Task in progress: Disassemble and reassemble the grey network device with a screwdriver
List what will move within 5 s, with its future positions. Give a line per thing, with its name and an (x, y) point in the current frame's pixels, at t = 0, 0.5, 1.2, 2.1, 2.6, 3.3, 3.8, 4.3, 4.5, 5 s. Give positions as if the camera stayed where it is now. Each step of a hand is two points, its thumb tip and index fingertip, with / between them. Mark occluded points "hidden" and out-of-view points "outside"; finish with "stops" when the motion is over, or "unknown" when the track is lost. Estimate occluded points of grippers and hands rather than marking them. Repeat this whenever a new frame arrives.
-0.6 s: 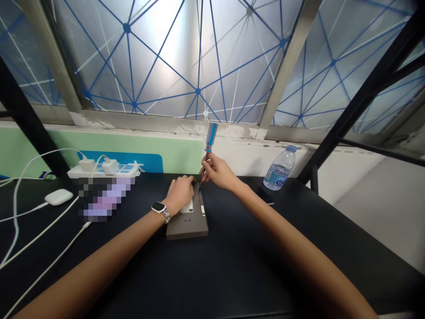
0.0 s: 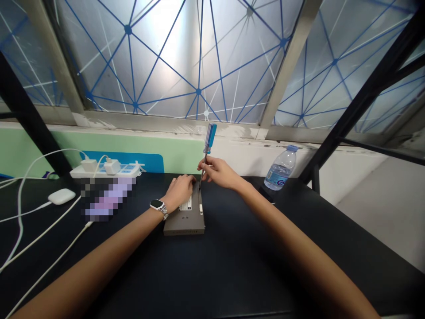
left hand: (192, 182)/(196, 183) (191, 182)/(194, 182) (201, 181)/(204, 182) (203, 181)/(203, 183) (205, 180)/(204, 185) (202, 180)/(204, 182) (204, 181)/(205, 182) (202, 181)/(202, 182) (201, 180)/(201, 181) (202, 184)/(201, 189)

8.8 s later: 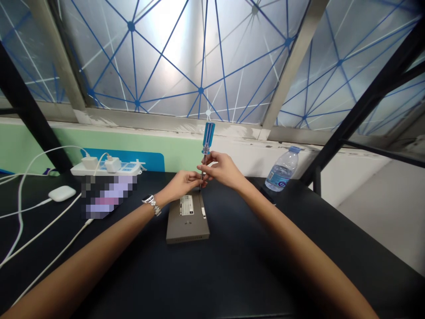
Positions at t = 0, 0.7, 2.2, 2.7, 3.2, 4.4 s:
blue-handled screwdriver: (205, 155) (204, 155) (219, 153) (234, 186) stops
left hand: (205, 181)/(207, 182) (204, 180)/(205, 185) (196, 184)/(197, 182) (192, 204)/(193, 203) (192, 201)/(193, 202) (156, 199)/(155, 201)
right hand: (198, 168)/(204, 165) (202, 167)/(199, 165) (206, 156)/(208, 163) (224, 188)/(230, 186) (224, 189)/(231, 188) (225, 192)/(231, 189)

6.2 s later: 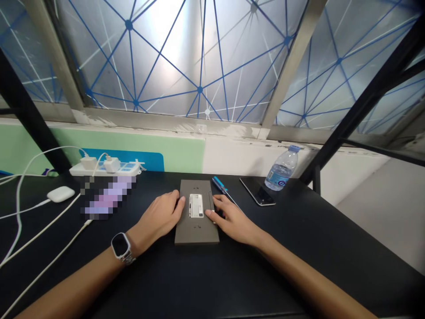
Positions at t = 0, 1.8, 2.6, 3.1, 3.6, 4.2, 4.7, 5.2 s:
blue-handled screwdriver: (230, 197) (230, 197) (232, 199) (232, 199) (225, 192) (209, 160) stops
grey network device with green circuit board: (197, 214) (198, 212) (197, 220) (197, 221) (197, 224) (195, 228) stops
grey metal device cover: (197, 210) (231, 182) (186, 178) stops
left hand: (183, 197)/(177, 207) (194, 198)/(193, 196) (186, 207)/(182, 191) (201, 193)/(202, 191) (196, 193)/(203, 190) (194, 191)/(203, 190) (195, 190)/(202, 190) (200, 190)/(204, 189)
right hand: (208, 210)/(203, 202) (225, 183)/(227, 177) (194, 184)/(189, 181) (218, 188)/(223, 185) (214, 184)/(217, 182) (206, 152)/(213, 148) (204, 154)/(210, 149) (204, 157)/(210, 153)

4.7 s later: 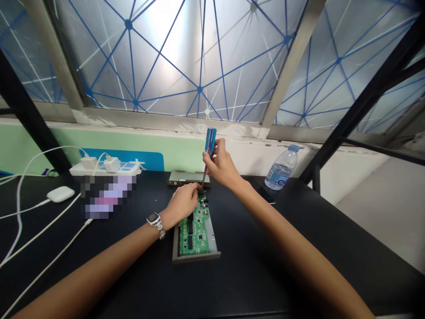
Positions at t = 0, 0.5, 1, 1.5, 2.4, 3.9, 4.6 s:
left hand: (195, 190)/(202, 190) (201, 189)/(204, 189) (203, 186)/(208, 188) (203, 186)/(207, 190) stops
right hand: (204, 154)/(210, 149) (204, 157)/(210, 153) (198, 159)/(212, 161) (197, 158)/(213, 164) (196, 160)/(214, 164) (201, 171)/(202, 172) (200, 174)/(204, 175)

